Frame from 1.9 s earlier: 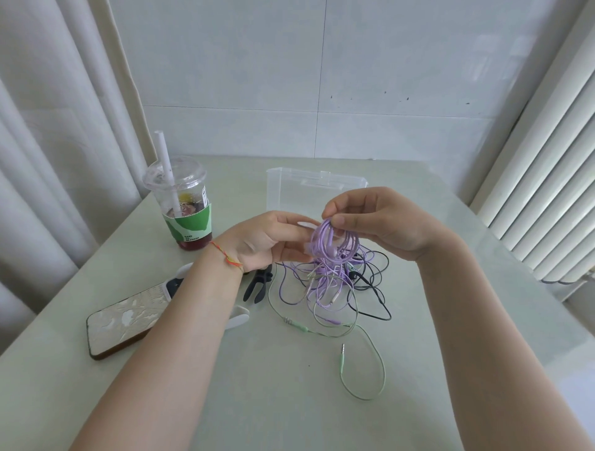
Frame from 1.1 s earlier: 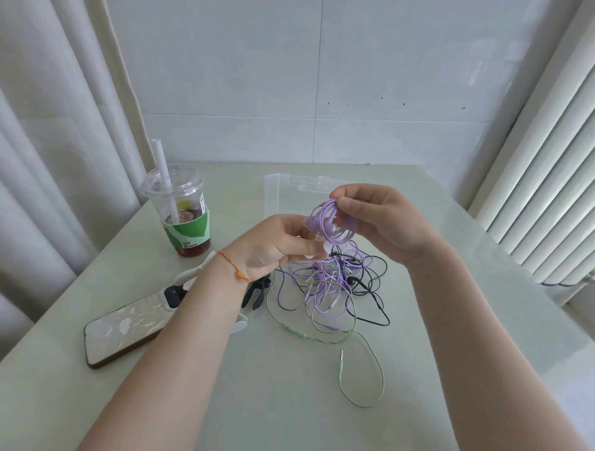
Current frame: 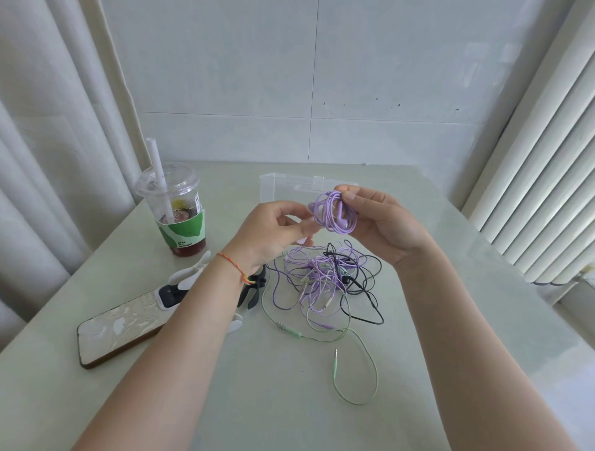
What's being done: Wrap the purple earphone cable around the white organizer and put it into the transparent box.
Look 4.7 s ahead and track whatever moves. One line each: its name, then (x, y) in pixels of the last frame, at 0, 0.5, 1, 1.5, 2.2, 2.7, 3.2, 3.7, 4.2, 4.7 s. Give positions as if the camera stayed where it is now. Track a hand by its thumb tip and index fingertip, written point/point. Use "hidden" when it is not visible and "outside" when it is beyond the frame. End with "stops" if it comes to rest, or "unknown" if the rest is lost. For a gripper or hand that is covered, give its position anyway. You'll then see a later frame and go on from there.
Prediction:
purple earphone coil on white organizer: (333, 212) (325, 209) (329, 207) (320, 215) (324, 204) (321, 207) (322, 209) (322, 213) (321, 209) (303, 201)
left hand: (325, 222)/(315, 220) (311, 219)/(313, 209) (316, 216)/(317, 211) (314, 234)/(321, 223) (313, 223)/(325, 214) (311, 224)/(322, 211) (309, 209)/(314, 191) (304, 196)/(317, 199) (305, 208)/(319, 199) (291, 192)/(300, 193)
right hand: (339, 198)/(330, 196) (331, 194)/(327, 189) (336, 191)/(331, 187) (324, 197)/(318, 193) (329, 192)/(322, 194) (325, 191)/(324, 190) (330, 193)/(327, 193) (328, 194)/(323, 194) (334, 196)/(325, 193) (318, 198)/(317, 197)

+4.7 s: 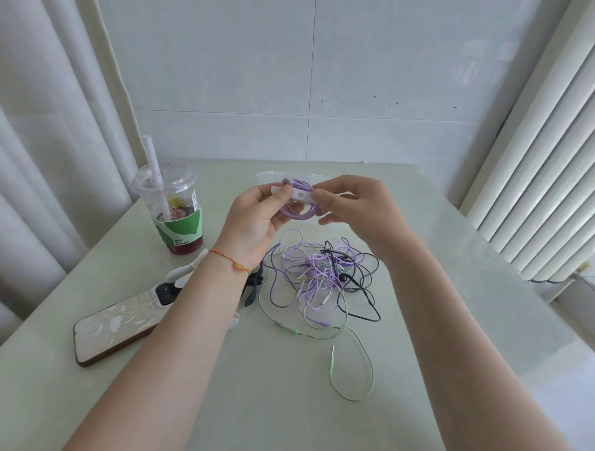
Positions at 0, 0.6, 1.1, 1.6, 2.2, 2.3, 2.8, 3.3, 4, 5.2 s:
purple earphone coil on white organizer: (299, 198) (302, 195) (306, 209) (308, 204) (303, 204) (303, 206) (306, 203) (306, 207) (298, 206) (344, 184)
transparent plastic box: (284, 180) (284, 180) (284, 180) (284, 180) (284, 180) (284, 180) (284, 180) (284, 180) (284, 180) (312, 202)
left hand: (288, 189)/(297, 190) (295, 189)/(303, 187) (309, 201)/(309, 195) (295, 188)/(312, 195) (302, 198)/(307, 192) (301, 198)/(302, 193) (299, 183)/(312, 187) (299, 185)/(315, 195) (296, 188)/(310, 201) (294, 183)/(274, 198)
right hand: (315, 195)/(314, 195) (308, 208)/(317, 198) (314, 192)/(317, 215) (312, 185)/(305, 188) (309, 189)/(315, 183) (310, 191)/(313, 189) (314, 186)/(308, 184) (312, 188)/(310, 187) (298, 205)/(305, 199) (347, 190)/(350, 194)

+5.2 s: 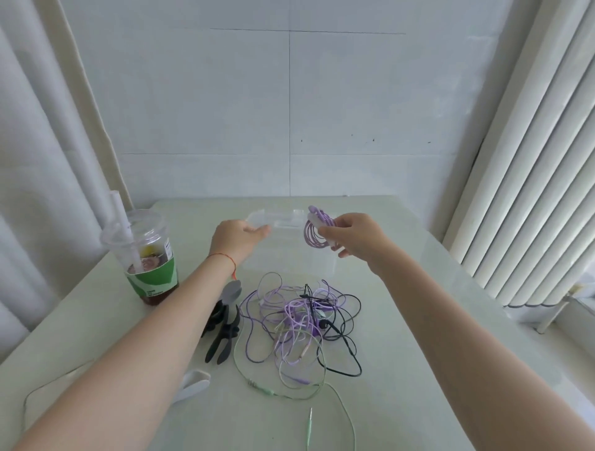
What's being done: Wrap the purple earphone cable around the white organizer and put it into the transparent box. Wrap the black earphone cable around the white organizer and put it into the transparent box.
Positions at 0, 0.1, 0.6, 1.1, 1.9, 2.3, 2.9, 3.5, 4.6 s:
purple earphone coil on white organizer: (318, 228) (312, 226) (273, 233) (262, 263) stops
black earphone cable: (333, 325) (333, 325) (333, 325) (333, 325) (333, 329) (328, 301) (314, 274) (319, 271) (322, 278)
left hand: (271, 225)/(252, 241) (274, 234)/(255, 236) (247, 235)/(251, 240) (232, 240)/(246, 236) (273, 302)/(277, 286) (225, 264)/(236, 253) (285, 252)/(296, 268) (315, 289)/(319, 278) (307, 283)/(316, 269)
right hand: (323, 233)/(327, 235) (317, 232)/(320, 233) (281, 233)/(281, 224) (293, 229)/(286, 235) (286, 323)/(297, 300) (321, 253)/(317, 247) (321, 267)/(307, 252) (314, 249)/(314, 256) (325, 241)/(312, 238)

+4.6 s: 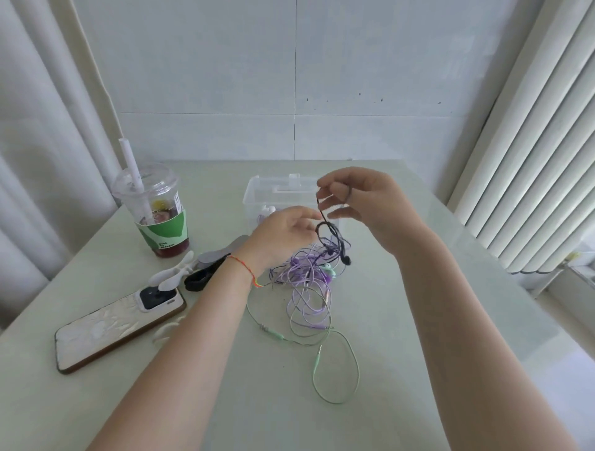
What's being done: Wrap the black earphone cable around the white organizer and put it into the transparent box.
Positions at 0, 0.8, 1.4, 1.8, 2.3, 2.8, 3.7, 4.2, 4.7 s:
black earphone cable: (329, 231) (296, 221) (295, 213) (316, 194) (320, 211) (331, 189) (321, 201) (306, 209) (308, 207)
left hand: (315, 235)/(324, 220) (266, 197)/(272, 199) (261, 189)/(272, 188) (229, 206)/(234, 203) (310, 226)/(317, 213) (260, 207)/(267, 205) (295, 214)/(309, 210) (265, 209)/(280, 192) (250, 208)/(256, 193)
right hand: (334, 191)/(321, 188) (366, 188)/(363, 174) (318, 215)/(314, 217) (375, 176)/(368, 177) (341, 174)/(339, 178) (384, 167)/(378, 169) (345, 174)/(342, 179) (318, 201)/(316, 205) (325, 196)/(323, 199)

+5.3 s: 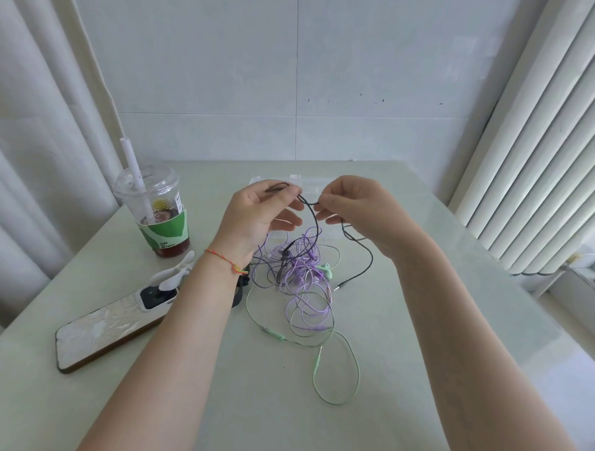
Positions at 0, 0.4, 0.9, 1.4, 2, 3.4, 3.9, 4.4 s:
black earphone cable: (311, 208) (320, 225) (314, 236) (324, 200) (323, 187) (313, 220) (320, 213) (310, 229)
left hand: (296, 192)/(299, 193) (302, 203)/(310, 206) (307, 213)/(308, 222) (292, 219)/(293, 218) (283, 214)/(284, 222) (297, 202)/(296, 231) (269, 198)/(277, 224) (291, 191)/(309, 209)
right hand: (324, 201)/(322, 203) (312, 216)/(321, 218) (308, 221)/(313, 219) (369, 188)/(366, 179) (365, 196)/(364, 208) (319, 223)/(324, 231) (362, 218)/(358, 221) (316, 237)/(314, 239)

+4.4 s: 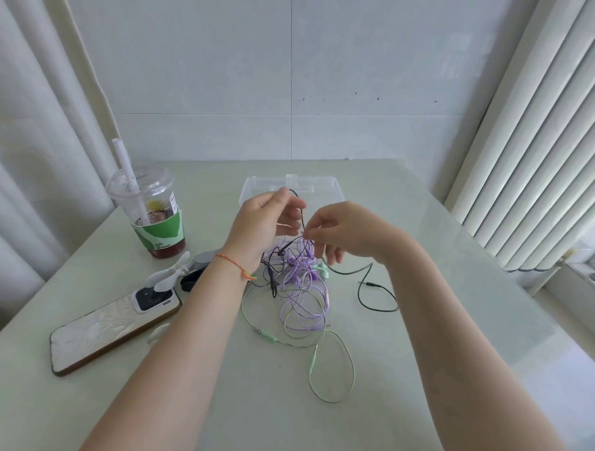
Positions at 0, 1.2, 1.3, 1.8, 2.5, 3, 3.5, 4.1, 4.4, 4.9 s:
black earphone cable: (305, 228) (303, 193) (299, 199) (323, 189) (313, 204) (320, 217) (331, 184) (327, 204) (320, 204) (323, 170)
left hand: (285, 190)/(303, 208) (301, 222)/(303, 235) (300, 220)/(296, 237) (284, 216)/(293, 212) (300, 195)/(305, 188) (265, 212)/(283, 204) (286, 200)/(291, 207) (289, 200)/(300, 188) (318, 202)/(311, 181) (287, 203)/(288, 207)
right hand: (311, 235)/(308, 237) (323, 207)/(297, 151) (317, 209)/(287, 171) (375, 170)/(367, 171) (305, 217)/(302, 224) (323, 173)/(313, 185) (363, 153)/(352, 167) (343, 166)/(333, 174) (332, 168)/(319, 180) (352, 150)/(337, 146)

